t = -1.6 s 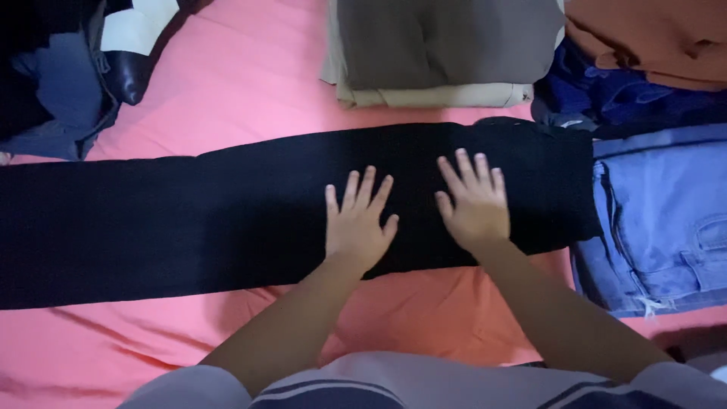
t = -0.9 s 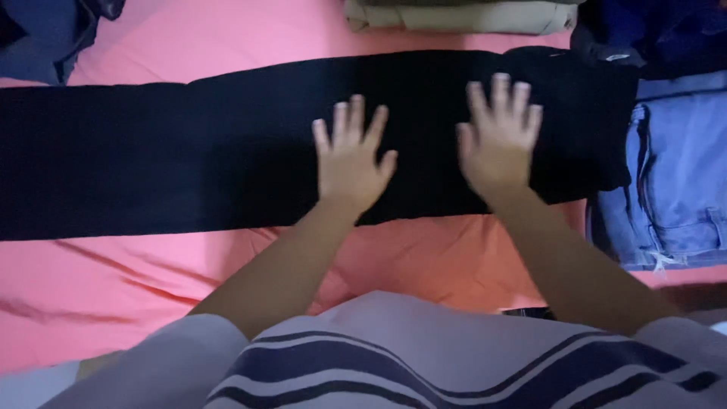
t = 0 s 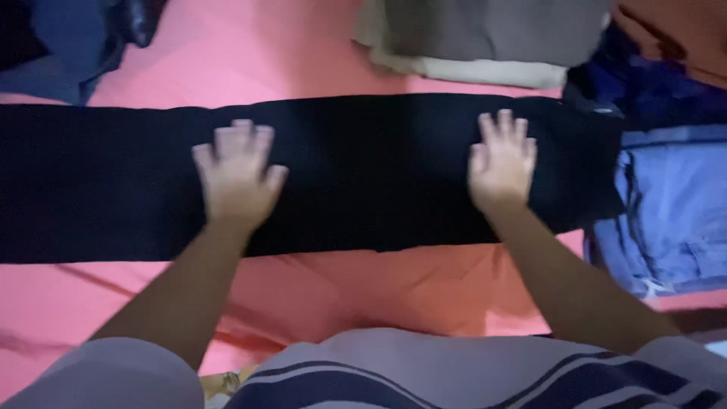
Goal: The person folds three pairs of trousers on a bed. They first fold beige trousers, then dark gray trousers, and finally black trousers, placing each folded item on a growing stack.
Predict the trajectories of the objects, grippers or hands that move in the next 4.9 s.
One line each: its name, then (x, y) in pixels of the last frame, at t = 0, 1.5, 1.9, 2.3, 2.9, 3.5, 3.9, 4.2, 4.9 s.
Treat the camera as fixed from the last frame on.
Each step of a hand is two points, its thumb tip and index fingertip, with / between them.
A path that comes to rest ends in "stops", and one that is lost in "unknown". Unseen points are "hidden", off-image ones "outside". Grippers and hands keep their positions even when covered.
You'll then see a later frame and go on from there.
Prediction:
black trousers: (301, 176) (341, 173) (345, 176) (375, 172) (389, 172) (392, 171) (402, 173) (393, 179) (461, 166)
left hand: (282, 172)/(264, 129) outside/(20, 176) (176, 171)/(172, 103) (283, 210)/(271, 149) (205, 179)/(172, 153) (231, 200)/(183, 154) (204, 177)/(214, 168) (197, 164)/(214, 152) (342, 172)/(341, 142)
right hand: (474, 151)/(484, 119) (208, 166)/(216, 122) (206, 122)/(215, 110) (276, 152)/(282, 109) (307, 173)/(299, 142) (298, 179)/(299, 138) (286, 228)/(279, 176) (312, 193)/(315, 166) (400, 171)/(422, 123)

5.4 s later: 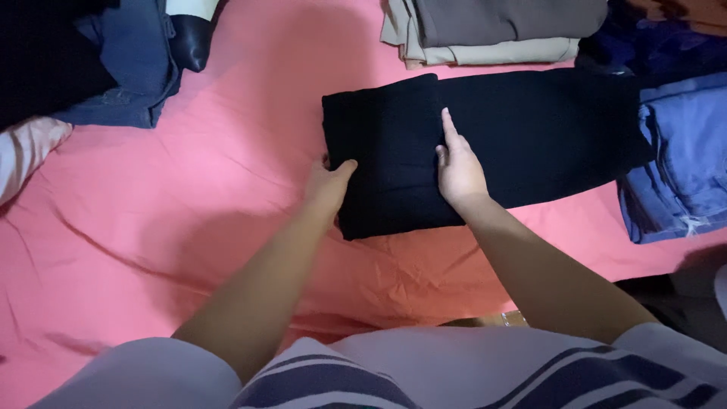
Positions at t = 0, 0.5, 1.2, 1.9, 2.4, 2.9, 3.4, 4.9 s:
black trousers: (488, 142) (483, 146) (480, 158) (534, 134) (581, 144) (569, 147) (569, 147) (547, 169)
left hand: (353, 161)/(332, 152) (357, 157)/(329, 155) (333, 167)/(331, 173) (571, 139)/(536, 91) (574, 168)/(575, 120) (569, 179)/(571, 124) (569, 183)/(571, 122) (492, 168)/(473, 176)
right hand: (440, 148)/(445, 108) (438, 150)/(445, 110) (409, 168)/(408, 132) (578, 129)/(562, 124) (633, 136)/(634, 118) (571, 127)/(600, 79) (572, 125)/(586, 87) (610, 171)/(613, 169)

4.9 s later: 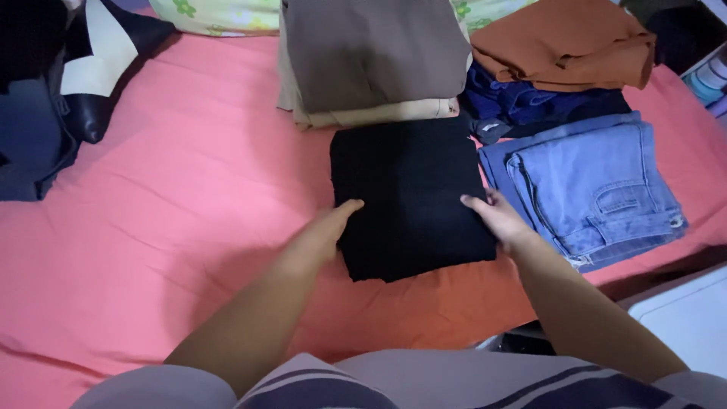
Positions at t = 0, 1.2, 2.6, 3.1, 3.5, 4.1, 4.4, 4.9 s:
black trousers: (411, 199) (414, 199) (414, 199) (409, 208) (413, 208) (409, 206) (397, 199) outside
left hand: (363, 202)/(357, 209) (293, 135)/(289, 128) (281, 165)/(273, 137) (404, 154)/(402, 146) (384, 148)/(379, 128) (360, 182)/(364, 196) (349, 154)/(364, 169) outside
right hand: (464, 197)/(474, 193) (429, 194)/(439, 164) (531, 154)/(539, 135) (414, 156)/(418, 149) (492, 140)/(484, 135) (473, 208)/(463, 219) (463, 223)/(445, 220) outside

